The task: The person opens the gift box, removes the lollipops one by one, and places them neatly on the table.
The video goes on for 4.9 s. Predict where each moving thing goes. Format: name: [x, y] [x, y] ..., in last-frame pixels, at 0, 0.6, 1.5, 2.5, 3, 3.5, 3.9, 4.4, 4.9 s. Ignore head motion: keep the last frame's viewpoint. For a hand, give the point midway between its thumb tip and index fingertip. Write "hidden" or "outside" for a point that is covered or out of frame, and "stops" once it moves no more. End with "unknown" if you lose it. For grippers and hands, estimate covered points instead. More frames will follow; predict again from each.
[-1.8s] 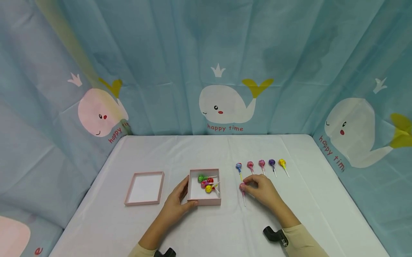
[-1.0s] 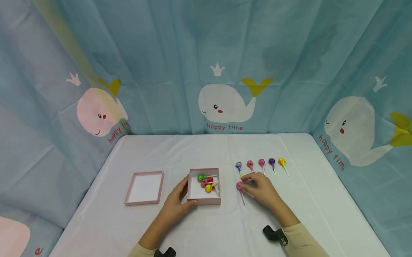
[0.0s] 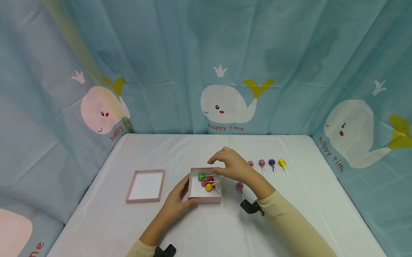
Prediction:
pink lollipop: [205, 183] [205, 183] hidden [202, 172] [209, 166] [228, 165] [241, 169] [250, 174] [255, 179]
right hand: [206, 169] [197, 180] [198, 186] [193, 173] [202, 166] [223, 165] [235, 169] [246, 174] [251, 178]

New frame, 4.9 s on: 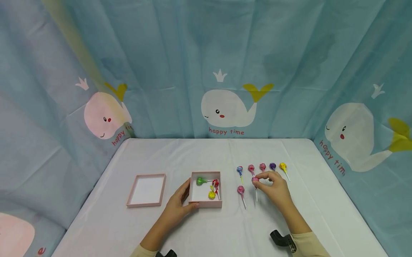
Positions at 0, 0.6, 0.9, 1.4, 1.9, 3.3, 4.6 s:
right hand: [252, 181] [253, 185] [253, 186] [253, 187] [253, 185] [202, 176] [203, 195]

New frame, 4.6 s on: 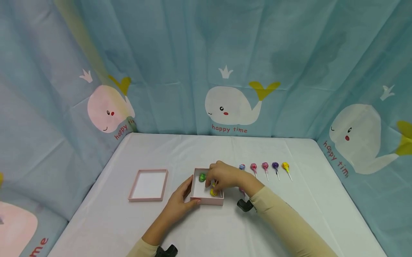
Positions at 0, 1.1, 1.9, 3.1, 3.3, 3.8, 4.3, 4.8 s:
yellow lollipop: [213, 192] [210, 190] [208, 175] [256, 170] [263, 173] [273, 179] [273, 183] [273, 185]
right hand: [205, 192] [204, 194] [201, 176] [251, 169] [258, 172] [267, 178] [267, 183] [267, 185]

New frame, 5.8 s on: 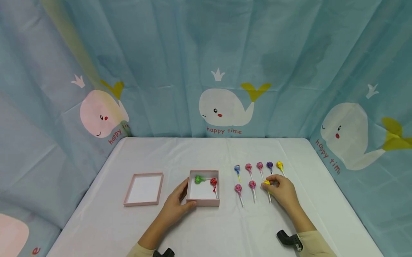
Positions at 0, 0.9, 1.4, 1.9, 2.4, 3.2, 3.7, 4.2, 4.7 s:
green lollipop: [199, 179] [199, 179] [199, 179] [199, 179] [199, 179] [199, 179] [200, 180] [198, 178] [201, 171]
right hand: [262, 184] [264, 177] [251, 164] [216, 162] [196, 170] [193, 183] [194, 184] [190, 182] [195, 174]

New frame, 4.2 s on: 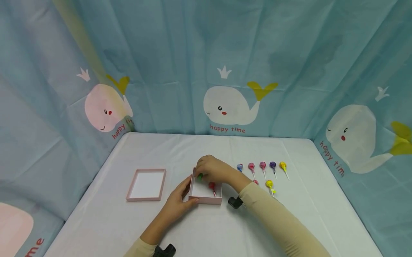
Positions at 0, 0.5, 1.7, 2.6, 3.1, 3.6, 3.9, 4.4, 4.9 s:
green lollipop: [201, 176] [204, 169] [233, 163] [270, 170] [281, 171] [285, 176] [283, 179] [280, 183] [280, 184]
right hand: [193, 180] [198, 172] [228, 162] [267, 169] [278, 170] [281, 175] [279, 178] [276, 182] [277, 183]

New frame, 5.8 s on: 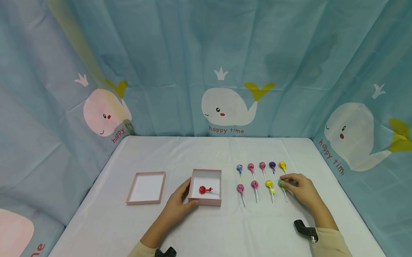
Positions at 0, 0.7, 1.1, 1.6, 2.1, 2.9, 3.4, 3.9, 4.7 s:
red lollipop: [203, 190] [203, 190] [203, 190] [203, 190] [203, 190] [203, 190] [203, 190] [202, 190] [201, 176]
right hand: [279, 183] [279, 179] [271, 170] [242, 162] [213, 166] [197, 185] [196, 191] [196, 192] [196, 178]

